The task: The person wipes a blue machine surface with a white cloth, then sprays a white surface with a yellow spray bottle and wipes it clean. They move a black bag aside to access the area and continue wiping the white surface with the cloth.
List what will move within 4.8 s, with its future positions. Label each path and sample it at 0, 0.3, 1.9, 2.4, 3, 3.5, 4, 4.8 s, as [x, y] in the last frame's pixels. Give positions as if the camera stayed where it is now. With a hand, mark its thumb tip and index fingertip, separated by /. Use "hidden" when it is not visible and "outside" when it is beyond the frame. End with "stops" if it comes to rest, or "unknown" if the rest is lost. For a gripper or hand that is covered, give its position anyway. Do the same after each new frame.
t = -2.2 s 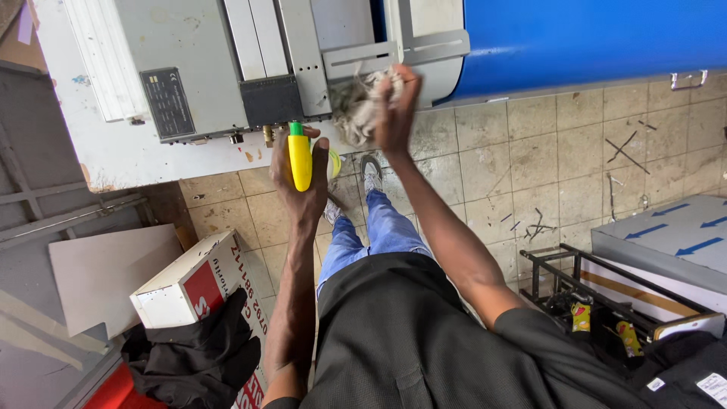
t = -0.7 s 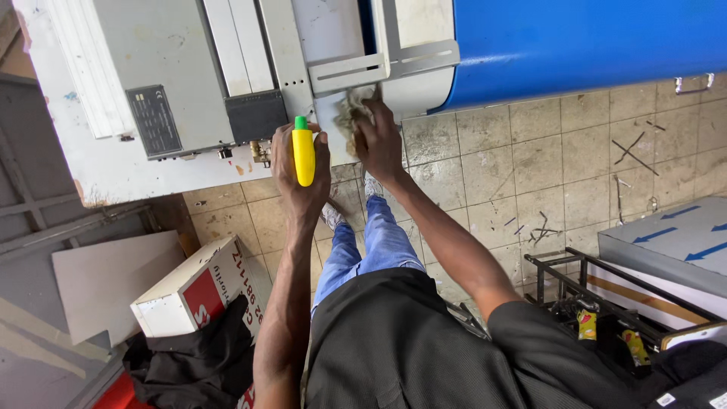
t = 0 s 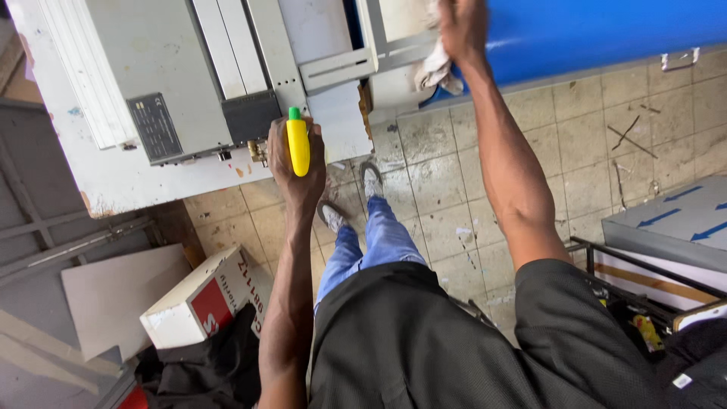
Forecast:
spray bottle with yellow head and green nozzle: [299, 145] [302, 142] [167, 199] [165, 203] [130, 209] [61, 196] [109, 199] [241, 90]
dirty white wiping cloth: [427, 63] [464, 42] [246, 62] [167, 117] [178, 107] [136, 108] [173, 90] [240, 59]
left hand: [316, 132]/[309, 128] [320, 129]/[310, 124] [187, 189]/[172, 175] [183, 200]/[173, 185] [147, 202]/[139, 188] [67, 179]/[63, 169] [124, 185]/[116, 174] [245, 70]/[220, 55]

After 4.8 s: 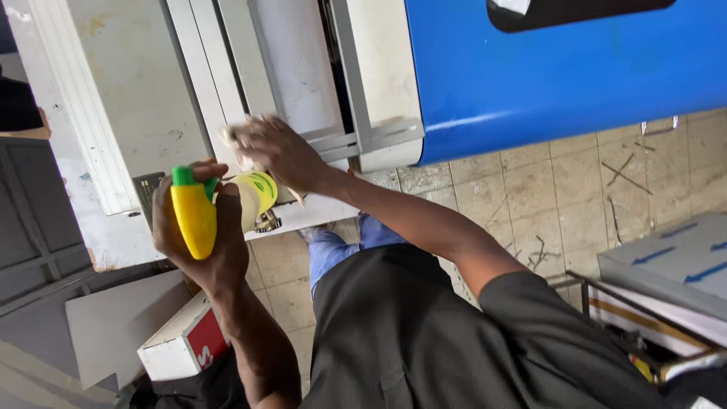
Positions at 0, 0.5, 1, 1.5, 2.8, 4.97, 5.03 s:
spray bottle with yellow head and green nozzle: [227, 204] [282, 196] [288, 167] [324, 66] [271, 150] [211, 286] [210, 290]
dirty white wiping cloth: [236, 143] [272, 142] [278, 78] [408, 36] [389, 38] [178, 67] [178, 95]
left hand: [232, 186]/[210, 178] [289, 174]/[271, 163] [301, 147]/[286, 135] [332, 46]/[317, 33] [279, 134]/[259, 129] [224, 271]/[226, 275] [222, 275]/[224, 280]
right hand: [245, 160]/[220, 150] [269, 169]/[258, 153] [285, 94]/[268, 53] [406, 55]/[405, 21] [395, 33]/[397, 16] [171, 82]/[154, 43] [170, 108]/[154, 70]

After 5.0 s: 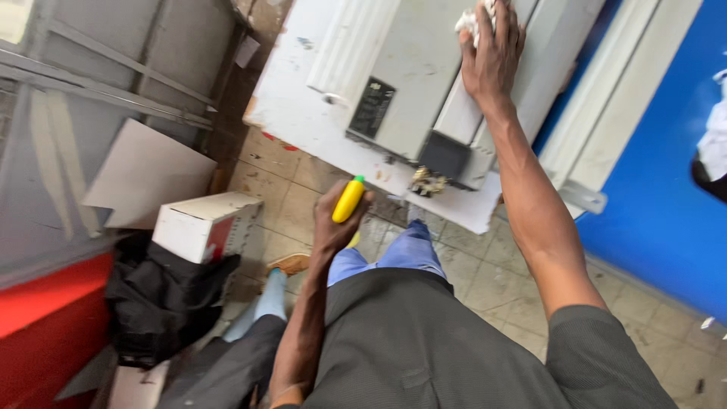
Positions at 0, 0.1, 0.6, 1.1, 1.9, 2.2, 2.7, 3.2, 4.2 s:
spray bottle with yellow head and green nozzle: [349, 204] [342, 206] [294, 201] [299, 200] [218, 121] [212, 121] [213, 63] [218, 13] [276, 51]
dirty white wiping cloth: [475, 20] [456, 40] [388, 68] [415, 32] [416, 115] [370, 96] [402, 165] [384, 159] [388, 182]
left hand: [373, 200]/[364, 204] [365, 202]/[356, 207] [312, 201]/[305, 197] [316, 201]/[319, 184] [232, 139]/[250, 130] [221, 135]/[238, 127] [224, 78]/[243, 70] [225, 32]/[247, 29] [282, 67]/[299, 56]
right hand: [459, 27]/outside [442, 45]/[458, 8] [369, 86]/[389, 56] [392, 42]/[422, 14] [387, 120]/[405, 105] [350, 109]/[363, 92] [381, 152]/[410, 165] [369, 155]/[400, 176] [385, 175]/[389, 191]

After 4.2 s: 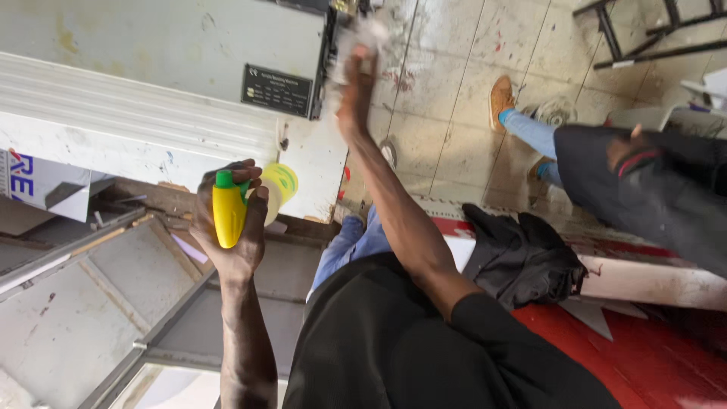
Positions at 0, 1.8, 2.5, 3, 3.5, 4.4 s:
spray bottle with yellow head and green nozzle: [250, 200] [230, 248] [163, 192] [37, 201] outside outside
dirty white wiping cloth: [358, 48] hidden [236, 46] outside outside outside
left hand: [264, 192]/[246, 176] [224, 236]/[203, 226] [143, 175]/[113, 159] outside outside outside

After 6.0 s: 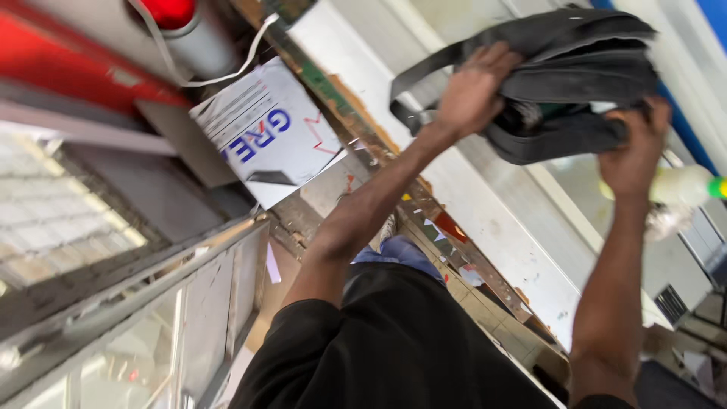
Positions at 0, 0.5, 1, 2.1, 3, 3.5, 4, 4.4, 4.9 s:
spray bottle with yellow head and green nozzle: [679, 185] [679, 185] [679, 185] [679, 185] [679, 185] [679, 185] [675, 174] [591, 189] [422, 199]
dirty white wiping cloth: [667, 219] [667, 219] [667, 219] [667, 219] [667, 219] [667, 219] [662, 206] [653, 197] [657, 202]
black zippered bag with strap: [562, 85] [443, 137] [276, 172] [263, 144] [267, 135] stops
left hand: [504, 97]/[537, 56] [384, 169]/[402, 144] [246, 211]/[245, 204] [244, 178]/[232, 161] [313, 140]/[323, 134] [517, 171]/[521, 164] outside [683, 229]/[672, 194] [473, 176]/[459, 183]
right hand: [605, 131]/[615, 111] [495, 155]/[500, 140] [323, 158]/[286, 110] [285, 141]/[271, 104] [341, 167]/[340, 153] [509, 194]/[512, 179] [671, 195]/outside [656, 198]/[686, 184] [658, 202]/[694, 184]

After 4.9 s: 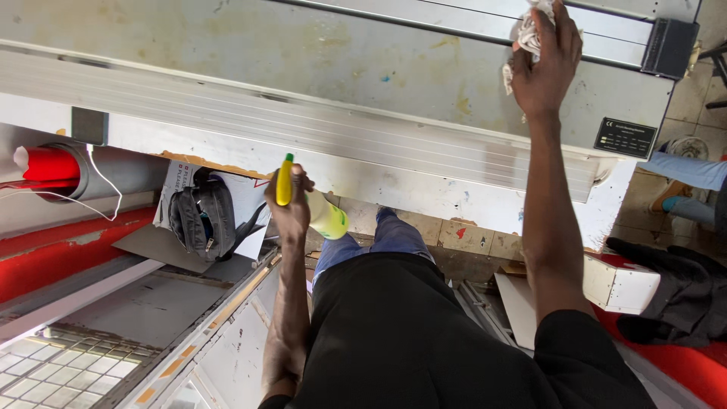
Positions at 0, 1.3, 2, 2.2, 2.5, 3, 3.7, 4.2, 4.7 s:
spray bottle with yellow head and green nozzle: [307, 204] [247, 200] [207, 158] [211, 153] [210, 156] [273, 160] [284, 162] [276, 159] [190, 180]
dirty white wiping cloth: [527, 41] [408, 73] [216, 102] [322, 116] [498, 154] [417, 137] [561, 165] [378, 126] [291, 115]
left hand: [297, 174]/[308, 178] [208, 210]/[224, 169] [179, 157]/[163, 128] [189, 149]/[172, 122] [187, 157]/[175, 125] [262, 168]/[255, 127] [295, 154]/[277, 134] [282, 153]/[275, 142] [163, 171]/[147, 160]
right hand: [519, 46]/[534, 2] [415, 49]/[420, 9] [222, 118]/[182, 98] [316, 107]/[319, 110] [514, 159]/[523, 134] [431, 141]/[420, 133] [581, 190]/[578, 162] [386, 142]/[376, 125] [276, 140]/[279, 107]

